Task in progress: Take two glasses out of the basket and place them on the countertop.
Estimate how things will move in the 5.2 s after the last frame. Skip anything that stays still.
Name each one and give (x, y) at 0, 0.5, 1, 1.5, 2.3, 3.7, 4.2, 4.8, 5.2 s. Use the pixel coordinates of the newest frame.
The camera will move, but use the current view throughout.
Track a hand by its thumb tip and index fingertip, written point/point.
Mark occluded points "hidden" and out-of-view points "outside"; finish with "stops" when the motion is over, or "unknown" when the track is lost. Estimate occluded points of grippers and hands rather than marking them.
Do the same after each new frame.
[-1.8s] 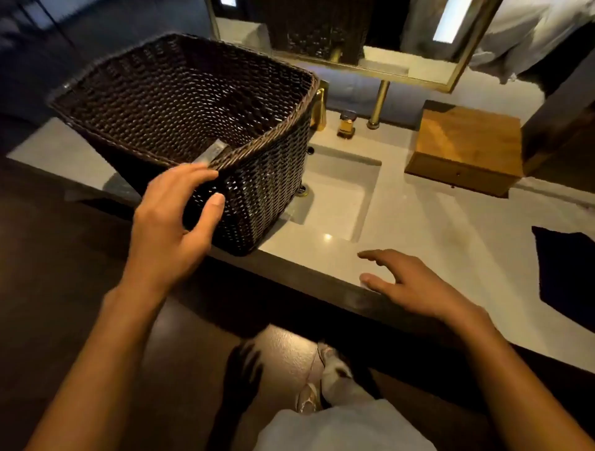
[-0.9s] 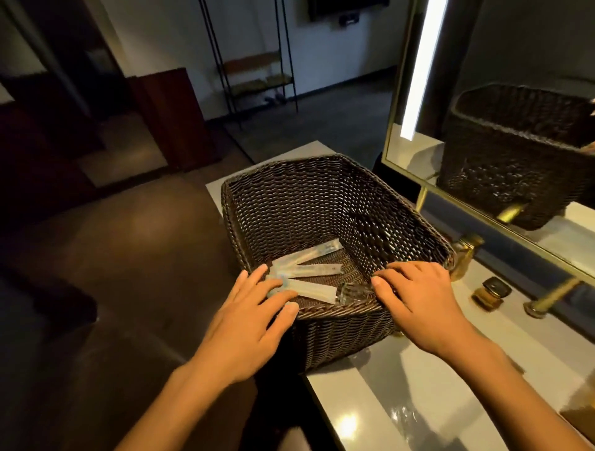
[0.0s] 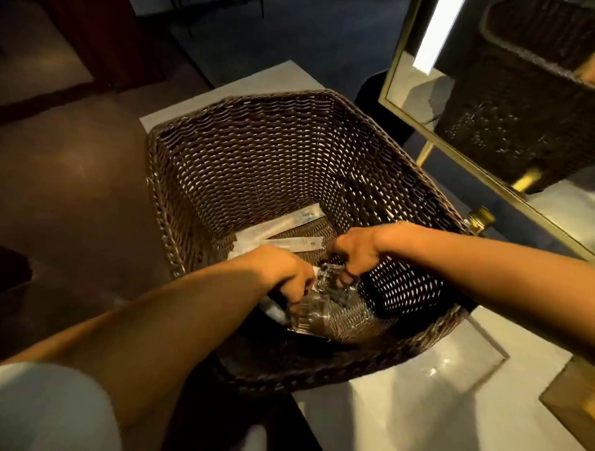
clear drinking glass: (311, 314) (319, 308) (310, 269) (293, 220) hidden outside outside outside outside
clear drinking glass: (337, 283) (337, 280) (328, 243) (368, 206) hidden hidden hidden outside outside
left hand: (295, 315)/(301, 299) (308, 326)/(312, 296) (300, 289)/(314, 266) (288, 227)/(313, 186) unknown
right hand: (343, 286)/(328, 260) (333, 290)/(322, 274) (321, 247)/(315, 234) (352, 218)/(357, 173) unknown

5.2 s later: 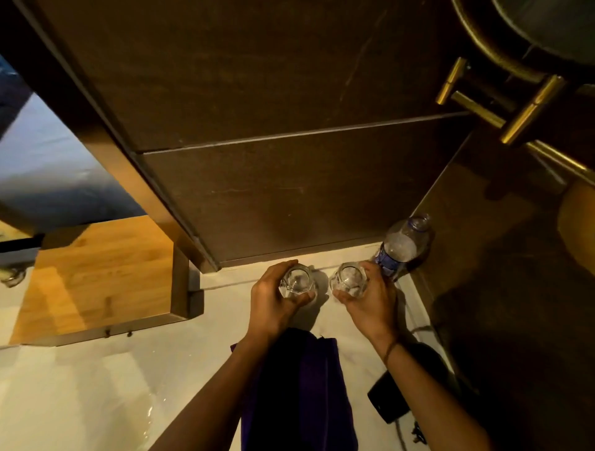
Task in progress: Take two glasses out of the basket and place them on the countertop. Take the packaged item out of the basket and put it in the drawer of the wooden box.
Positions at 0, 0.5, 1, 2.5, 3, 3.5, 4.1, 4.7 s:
clear drinking glass: (297, 283) (299, 286) (302, 284) (307, 273) (307, 273) hidden hidden hidden
clear drinking glass: (349, 281) (347, 275) (347, 278) (304, 346) hidden hidden hidden hidden
left hand: (313, 295)/(298, 264) (315, 294)/(298, 264) (318, 296)/(298, 265) outside unknown
right hand: (337, 296)/(354, 269) (334, 289)/(355, 263) (333, 290)/(357, 262) outside outside outside unknown

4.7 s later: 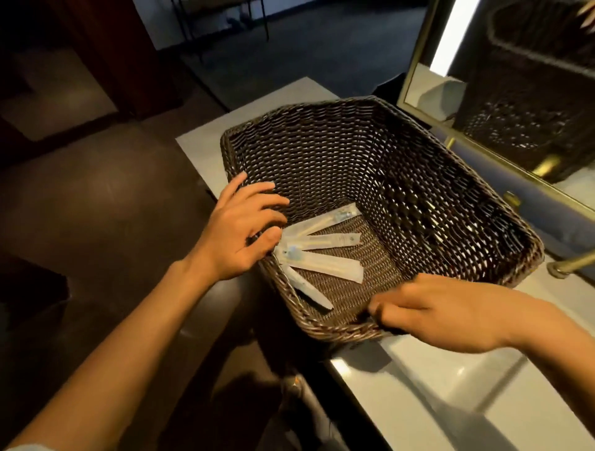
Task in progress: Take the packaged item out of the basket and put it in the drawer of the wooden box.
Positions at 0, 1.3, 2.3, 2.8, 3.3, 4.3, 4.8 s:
bunch of white toiletry packets: (316, 253) (317, 249) (319, 235) (327, 226) (394, 196) (460, 223) outside
dark wicker basket: (372, 223) (374, 256) (378, 253) (379, 246) (354, 228) (345, 232) (419, 284)
left hand: (279, 218)/(282, 221) (269, 217)/(283, 203) (272, 215)/(284, 208) (273, 219)/(284, 209) (275, 224)/(274, 219) (404, 379)/(410, 307) (438, 364)/(450, 289)
right hand: (367, 309)/(387, 333) (319, 271)/(319, 261) (320, 249)/(316, 242) (324, 233)/(323, 231) (394, 223)/(382, 199) (451, 262)/(455, 230) (578, 372)/outside

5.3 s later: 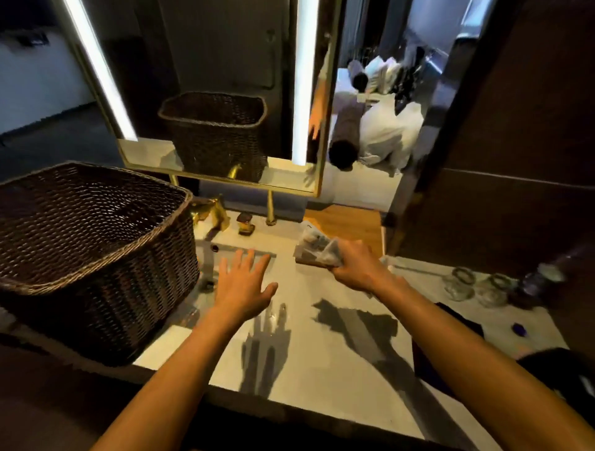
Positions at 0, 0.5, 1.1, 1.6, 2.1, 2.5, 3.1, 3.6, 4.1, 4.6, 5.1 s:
bunch of white toiletry packets: (335, 253) (367, 243) (361, 242) (362, 241) (353, 239) (313, 250) (330, 269) (336, 269) (335, 276) stops
wooden box drawer: (338, 258) (338, 258) (334, 260) (337, 270) (335, 276) stops
left hand: (277, 281)/(267, 250) (349, 265)/(338, 265) (333, 262)/(339, 268) (333, 284)/(341, 289) (321, 300)/(318, 281) (318, 305)/(319, 276) (322, 301)/(320, 271) (335, 279)/(331, 266) (330, 278)/(328, 259) (327, 274)/(327, 265) (330, 272)/(328, 271)
right hand: (327, 265)/(325, 250) (360, 248)/(356, 236) (346, 246)/(354, 233) (347, 245)/(352, 232) (345, 244)/(347, 234) (300, 252)/(303, 245) (319, 276)/(322, 257) (330, 278)/(338, 268) (333, 271)/(343, 264) (336, 281)/(342, 264) (344, 271)/(344, 268)

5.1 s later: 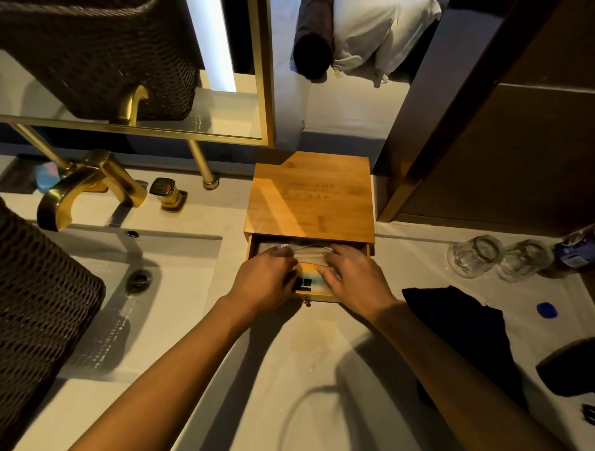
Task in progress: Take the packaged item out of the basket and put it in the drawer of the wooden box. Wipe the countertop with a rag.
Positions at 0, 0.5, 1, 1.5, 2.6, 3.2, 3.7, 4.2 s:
wooden box drawer: (308, 278) (307, 277) (307, 271) (310, 250) stops
dark purple rag: (465, 339) (465, 339) (465, 339) (465, 339) (465, 339) (465, 339) (469, 358) (447, 399)
left hand: (299, 273)/(297, 268) (297, 202)/(295, 176) (296, 198)/(295, 172) (296, 199)/(295, 172) (297, 201)/(296, 174) (276, 271)/(273, 240) (238, 407)/(232, 364) (235, 405)/(231, 366)
right hand: (321, 267)/(321, 259) (304, 301)/(300, 301) (305, 295)/(299, 299) (303, 260)/(303, 264) (325, 247)/(313, 267) (413, 315)/(391, 300) (432, 347)/(448, 317) (410, 376)/(437, 346)

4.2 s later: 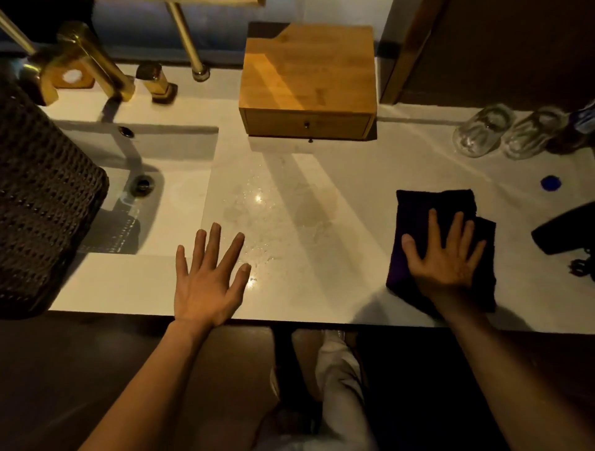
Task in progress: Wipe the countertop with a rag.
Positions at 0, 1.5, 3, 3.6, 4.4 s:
dark purple rag: (442, 251) (390, 234) (290, 232) (399, 213) (371, 209)
left hand: (244, 265)/(238, 234) (244, 261)/(231, 229) (225, 257)/(214, 230) (231, 257)/(218, 231) (232, 258)/(222, 234)
right hand: (408, 238)/(436, 215) (365, 239)/(361, 207) (268, 250)/(254, 216) (368, 199)/(385, 172) (341, 210)/(340, 176)

